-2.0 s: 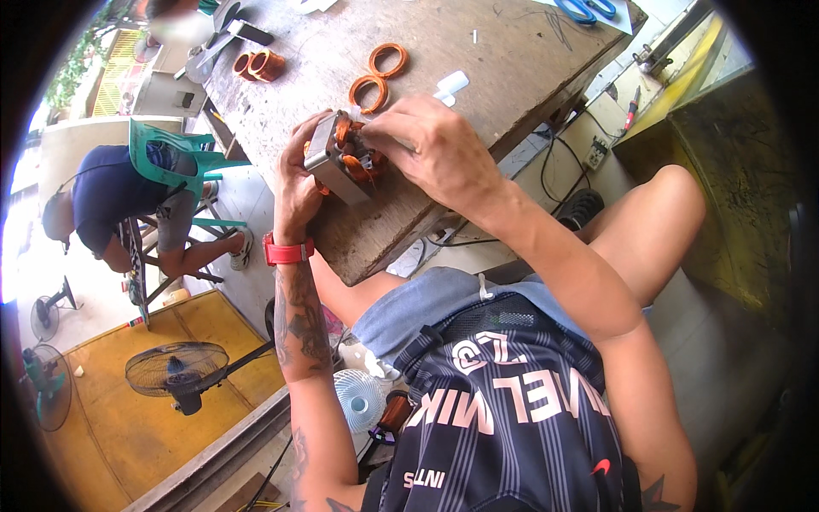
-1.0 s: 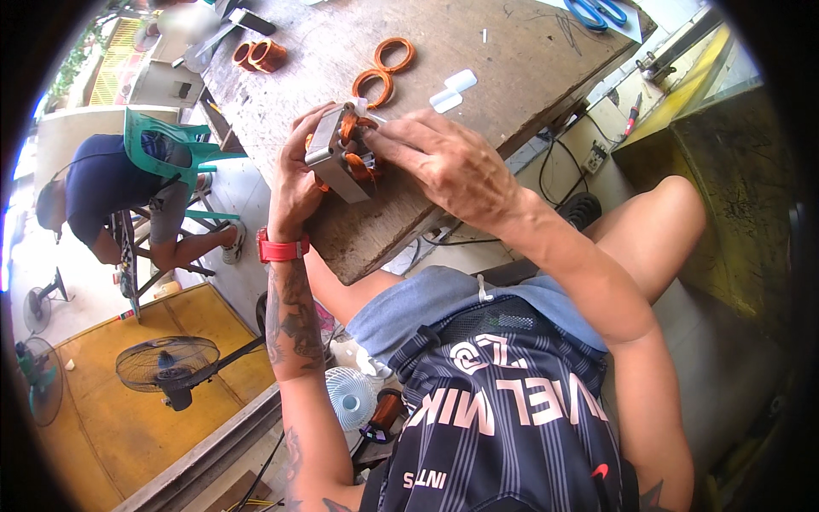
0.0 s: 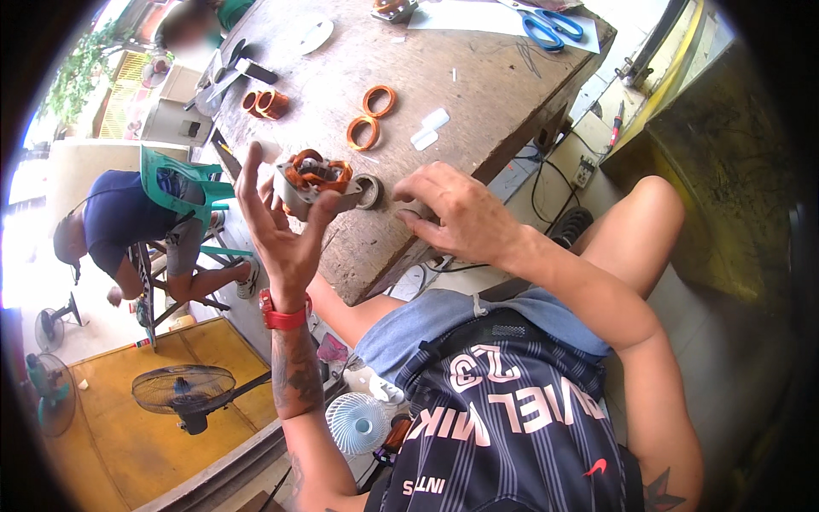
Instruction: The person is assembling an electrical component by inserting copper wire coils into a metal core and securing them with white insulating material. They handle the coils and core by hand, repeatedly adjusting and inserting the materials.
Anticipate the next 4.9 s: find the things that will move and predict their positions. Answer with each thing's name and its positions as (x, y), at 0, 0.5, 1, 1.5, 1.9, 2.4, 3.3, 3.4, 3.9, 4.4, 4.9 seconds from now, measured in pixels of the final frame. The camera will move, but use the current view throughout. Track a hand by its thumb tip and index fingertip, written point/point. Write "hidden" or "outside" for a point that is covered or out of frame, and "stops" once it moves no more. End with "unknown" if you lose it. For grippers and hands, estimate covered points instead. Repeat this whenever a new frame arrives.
metal stator core with copper windings: (314, 183) (328, 187) (326, 186) (332, 192) (338, 190) (345, 191) (333, 194) (333, 197) (331, 200) (333, 192) (333, 192)
small white insulation piece: (424, 138) (424, 138) (424, 138) (424, 138) (424, 138) (424, 138) (424, 123) (425, 122) (418, 135) (380, 257) (368, 246)
small white insulation piece: (435, 120) (435, 120) (435, 120) (435, 120) (435, 120) (435, 120) hidden hidden hidden (433, 124) (375, 243)
left hand: (336, 198)/(257, 150) (353, 174)/(297, 146) (354, 184)/(309, 141) (365, 345)/(372, 329) (287, 128)/(330, 125) (299, 123)/(340, 130) (309, 219)/(308, 203) (317, 214)/(318, 194) (290, 228)/(291, 216) (375, 268)/(367, 253) (371, 258)/(360, 246)
right hand: (403, 222)/(397, 190) (343, 212)/(345, 153) (356, 230)/(357, 179) (412, 159)/(411, 136) (374, 201)/(354, 186) (384, 188)/(358, 169) (432, 126)/(436, 115) (435, 127)/(439, 117) (432, 137)/(423, 124) (449, 117)/(445, 101) (389, 253)/(371, 233)

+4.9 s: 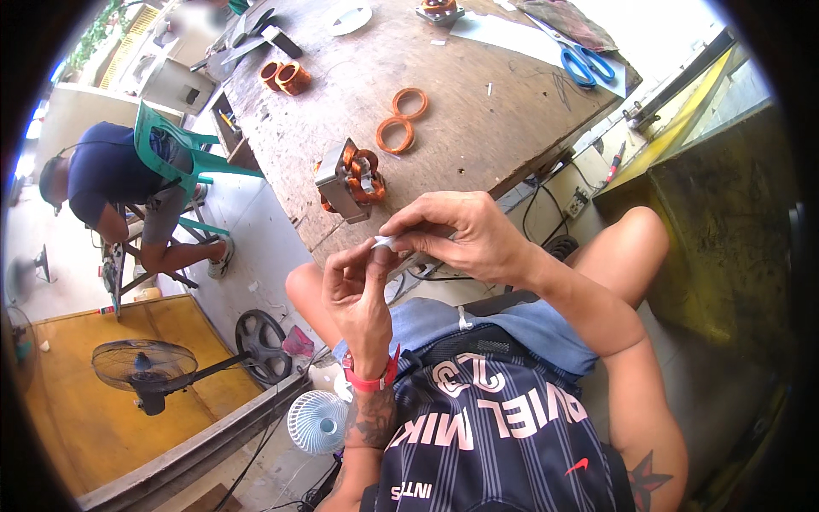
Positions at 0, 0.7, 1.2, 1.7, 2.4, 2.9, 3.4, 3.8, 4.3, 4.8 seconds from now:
copper wire coil ring: (395, 134) (395, 134) (395, 134) (398, 120) (406, 139) (391, 125) (383, 114) (388, 131) (386, 134) (378, 118)
left hand: (378, 255)/(367, 240) (316, 199)/(304, 183) (321, 209)/(320, 191) (334, 210)/(334, 178) (398, 124)/(384, 93) (404, 118)/(410, 99) (374, 92)/(380, 91) (372, 134)/(393, 115) (374, 134)/(386, 116) (383, 189)/(358, 142)
right hand: (403, 253)/(387, 230) (449, 183)/(443, 161) (435, 163)/(422, 144) (414, 148)/(407, 133) (403, 159)/(415, 140) (404, 134)/(406, 71) (370, 139)/(383, 119) (376, 146)/(363, 143) (390, 155)/(383, 149) (388, 134)/(368, 129)

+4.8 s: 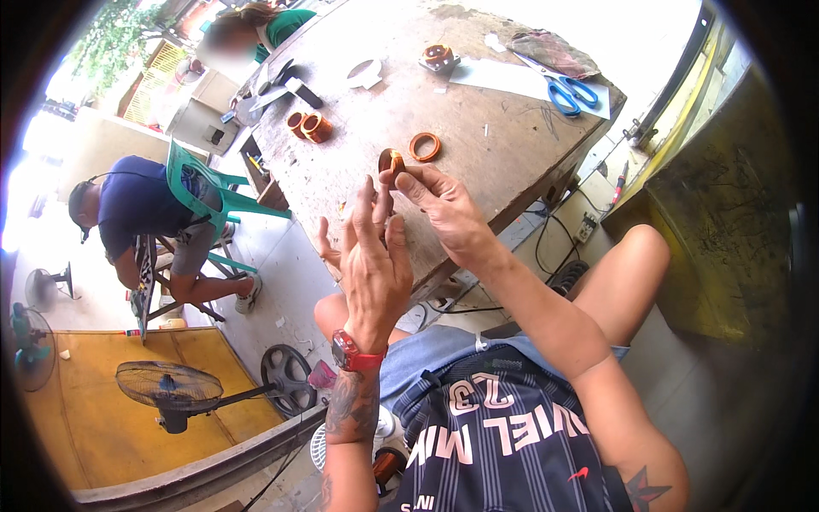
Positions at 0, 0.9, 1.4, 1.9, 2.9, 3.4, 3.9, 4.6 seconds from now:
metal stator core with copper windings: (379, 223) (379, 223) (379, 223) (379, 223) (364, 227) stops
copper wire coil ring: (390, 164) (385, 174) (377, 171) (386, 191) (404, 197) (405, 203) (386, 211) (384, 207)
left hand: (397, 225)/(375, 185) (376, 188)/(364, 150) (376, 221)/(357, 184) (369, 189)/(375, 169) (336, 251)/(339, 242) (341, 252)/(346, 234) (343, 245)/(350, 232) (354, 242)/(358, 229)
right hand: (399, 177)/(383, 173) (396, 203)/(388, 190) (378, 186)/(369, 185) (394, 214)/(383, 196) (411, 223)/(405, 204) (415, 230)/(409, 216) (413, 232)/(400, 219) (414, 229)/(407, 218)

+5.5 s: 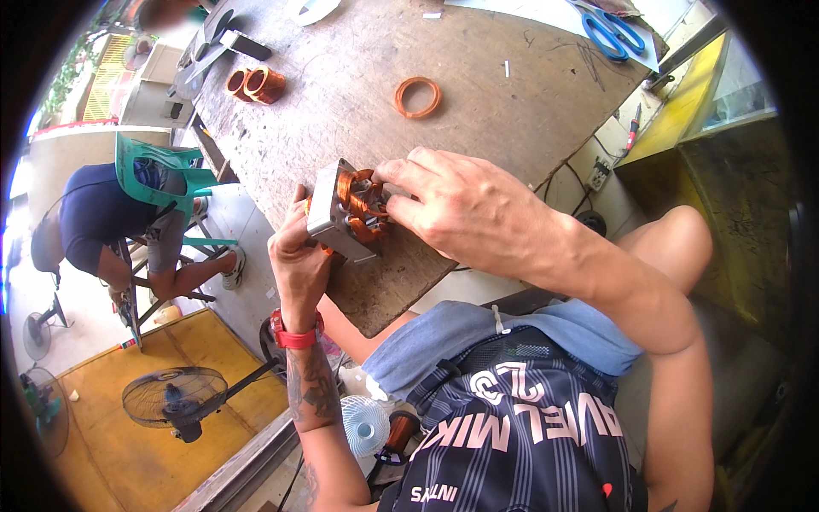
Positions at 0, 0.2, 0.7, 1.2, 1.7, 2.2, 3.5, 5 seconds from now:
left hand: (336, 225)/(334, 205) (335, 236)/(339, 220) (338, 250)/(339, 209) (328, 242)/(320, 218) (333, 241)/(328, 209) (326, 246)/(331, 213) (314, 228)/(308, 198) (331, 218)/(315, 188)
right hand: (413, 213)/(404, 200) (396, 221)/(393, 202) (409, 208)/(393, 196) (387, 220)/(372, 199) (377, 208)/(358, 194) (391, 213)/(378, 199) (381, 181)/(376, 166) (373, 204)/(365, 174)

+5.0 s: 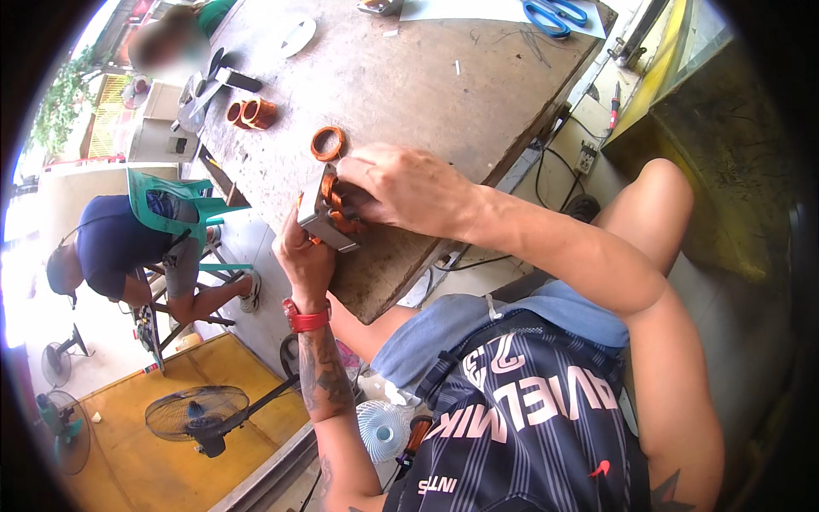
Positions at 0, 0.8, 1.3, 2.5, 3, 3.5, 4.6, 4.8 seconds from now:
metal stator core with copper windings: (329, 209) (341, 196) (334, 202) stops
small white insulation piece: hidden hidden (418, 112) (548, 58) (525, 65) (531, 74) (551, 38) (565, 45)
left hand: (326, 217)/(309, 192) (312, 218)/(312, 200) (422, 268)/(421, 250) (449, 31)/(441, 21) outside (421, 41)/(418, 19) (542, 68)/(502, 34) (529, 128)/(512, 89)
right hand: (355, 197)/(345, 172) (390, 142)/(395, 122) (434, 148)/(431, 107) (556, 60)/(555, 52) (536, 66)/(533, 59) (541, 77)/(537, 69) (562, 37)/(556, 32) (573, 44)/(571, 39)

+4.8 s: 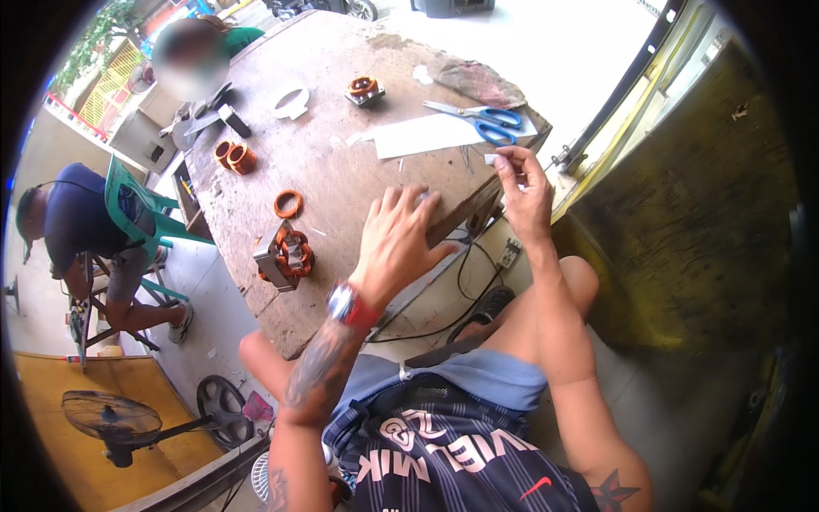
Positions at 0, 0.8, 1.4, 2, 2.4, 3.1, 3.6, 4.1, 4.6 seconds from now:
small white insulation piece: (491, 159) (342, 307) (340, 327) (342, 339) (341, 336) (336, 335) (347, 252) hidden hidden
left hand: (447, 224)/(439, 192) (330, 318)/(327, 297) (335, 338)/(331, 319) (339, 352)/(333, 337) (340, 349)/(331, 332) (331, 348)/(324, 334) (277, 296)/(263, 277) (296, 302)/(270, 270) (301, 311)/(277, 274)
right hand: (498, 158)/(499, 153) (353, 304)/(348, 293) (348, 337)/(341, 317) (353, 346)/(342, 334) (347, 343)/(342, 330) (345, 347)/(337, 335) (352, 255)/(350, 243) (309, 266)/(319, 247) (319, 263)/(315, 239)

